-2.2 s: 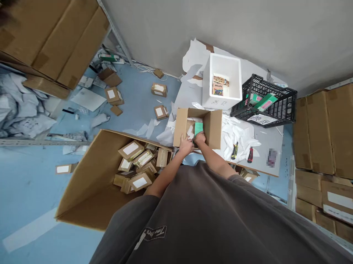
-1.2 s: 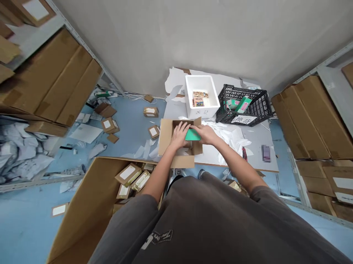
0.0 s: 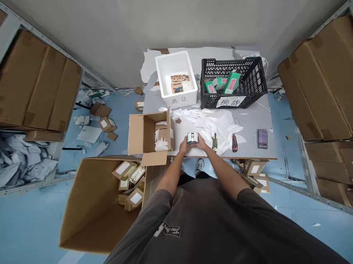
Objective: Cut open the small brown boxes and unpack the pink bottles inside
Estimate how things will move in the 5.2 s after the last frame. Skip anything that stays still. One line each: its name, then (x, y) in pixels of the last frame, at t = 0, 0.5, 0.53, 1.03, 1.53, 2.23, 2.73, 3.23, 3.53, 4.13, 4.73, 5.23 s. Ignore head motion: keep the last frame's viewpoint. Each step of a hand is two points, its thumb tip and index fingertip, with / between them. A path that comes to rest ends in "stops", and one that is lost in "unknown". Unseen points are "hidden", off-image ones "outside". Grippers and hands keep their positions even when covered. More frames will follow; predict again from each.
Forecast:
pale bottle with silver lid: hidden hidden hidden (192, 138) (193, 139) (194, 139) (195, 139) (195, 135) (194, 133) (192, 126) (196, 120) (196, 119)
left hand: (192, 145)/(188, 136) (190, 140)/(192, 132) (190, 140)/(191, 131) (193, 146)/(192, 133) (193, 146)/(192, 134) (195, 146)/(193, 135) (195, 144)/(193, 135) (195, 145)/(194, 135) (196, 146)/(192, 133) (194, 139)/(186, 122) (200, 140)/(188, 116) (202, 140)/(185, 114)

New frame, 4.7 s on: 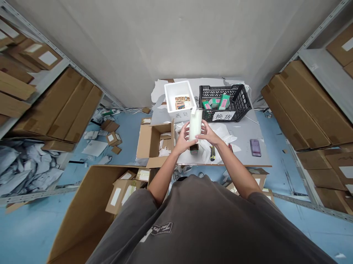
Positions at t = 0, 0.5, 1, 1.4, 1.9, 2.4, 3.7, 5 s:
pale bottle with silver lid: (195, 125) (195, 124) (195, 126) (197, 127) (197, 125) (197, 127) (194, 135) (195, 145)
left hand: (198, 140)/(189, 122) (200, 141)/(187, 121) (200, 141)/(189, 122) (201, 141)/(190, 123) (202, 139)/(190, 121) (201, 143)/(191, 123) (195, 130)/(189, 119) (196, 148)/(193, 142)
right hand: (194, 137)/(197, 119) (192, 137)/(197, 118) (192, 139)/(198, 120) (193, 138)/(199, 120) (194, 136)/(202, 118) (192, 137)/(202, 119) (193, 143)/(197, 125) (199, 149)/(198, 142)

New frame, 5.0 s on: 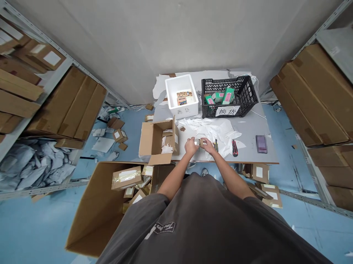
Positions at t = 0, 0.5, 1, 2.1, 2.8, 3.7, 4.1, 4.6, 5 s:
green product box: (197, 144) (195, 144) (196, 144) (201, 143) (221, 96) (238, 97) stops
open brown cardboard box: (161, 139) (161, 139) (161, 139) (161, 139) (161, 139) (165, 143) (171, 141) (190, 133) (273, 160)
left hand: (198, 145)/(195, 139) (187, 141)/(186, 138) (195, 145)/(195, 137) (198, 145)/(195, 136) (223, 87)/(217, 80) (163, 155)/(163, 146) (161, 160)/(163, 159) (175, 155)/(177, 155) (253, 176)/(254, 177)
right hand: (201, 146)/(200, 139) (200, 147)/(202, 139) (199, 148)/(197, 142) (195, 145)/(198, 136) (222, 89)/(225, 81) (172, 139)/(170, 128) (176, 163)/(175, 151) (192, 160)/(194, 149) (267, 192)/(280, 186)

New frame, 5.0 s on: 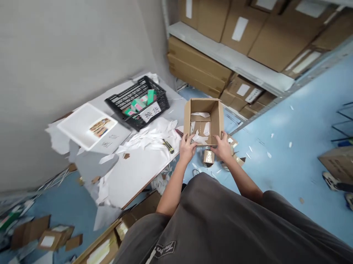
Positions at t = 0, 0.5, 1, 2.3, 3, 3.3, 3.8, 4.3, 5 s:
open brown cardboard box: (203, 123) (220, 141) stops
small taped brown box: (99, 251) (99, 251) (99, 251) (99, 251) (106, 259) outside outside outside (131, 162)
left hand: (195, 145)/(197, 146) (205, 140)/(208, 135) (165, 166)/(161, 159) outside (115, 261)/(106, 263) outside outside outside (126, 178)/(123, 161)
right hand: (211, 147)/(212, 137) (231, 140)/(234, 130) (186, 139)/(181, 128) outside (131, 244)/(112, 241) (135, 246)/(111, 254) (131, 245)/(107, 263) outside (146, 174)/(137, 157)

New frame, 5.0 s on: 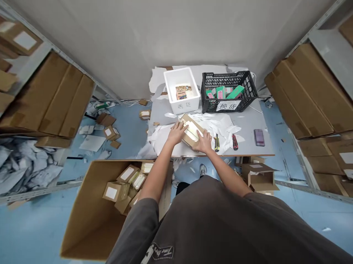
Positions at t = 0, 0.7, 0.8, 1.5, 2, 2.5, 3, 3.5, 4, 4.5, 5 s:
small taped brown box: (191, 131) (192, 130) (192, 130) (188, 129) (189, 128) (186, 135) (186, 130) (185, 134) (184, 128) (183, 131) (181, 123)
left hand: (180, 139)/(187, 126) (188, 147)/(189, 137) (188, 147)/(188, 136) (183, 129)/(182, 123) (184, 139)/(185, 129) (184, 128)/(180, 119) (179, 147)/(183, 137) (180, 135)/(179, 127) (182, 140)/(177, 129) (175, 132)/(169, 124) (180, 137)/(176, 124)
right hand: (193, 149)/(196, 130) (200, 149)/(198, 137) (199, 147)/(198, 136) (195, 127)/(194, 122) (193, 140)/(193, 129) (190, 127)/(192, 118) (191, 147)/(189, 135) (191, 134)/(191, 126) (191, 135)/(192, 124) (190, 128)/(191, 117) (195, 136)/(195, 125)

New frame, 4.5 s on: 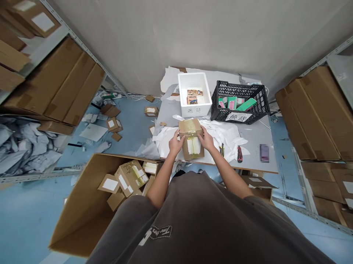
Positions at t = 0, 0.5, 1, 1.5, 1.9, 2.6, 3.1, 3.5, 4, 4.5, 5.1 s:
small taped brown box: (191, 138) (190, 129) (190, 134) (193, 139) (193, 138) (192, 137) (192, 138) (192, 143) stops
yellow and black utility knife: (222, 150) (222, 150) (223, 151) (223, 140) (197, 130) (196, 141) (204, 152) (209, 153) (215, 154) (217, 157) (213, 156)
left hand: (183, 137)/(178, 128) (187, 142)/(184, 129) (191, 147)/(184, 130) (192, 147)/(184, 135) (192, 145)/(184, 128) (191, 145)/(185, 129) (191, 149)/(195, 140) (192, 156)/(199, 147) stops
right hand: (199, 135)/(201, 125) (202, 143)/(203, 132) (222, 153)/(223, 152) (224, 143)/(225, 141) (196, 131)/(196, 127) (196, 147)/(198, 143) (205, 158)/(205, 154) (210, 157)/(210, 155) (211, 154)/(210, 154) stops

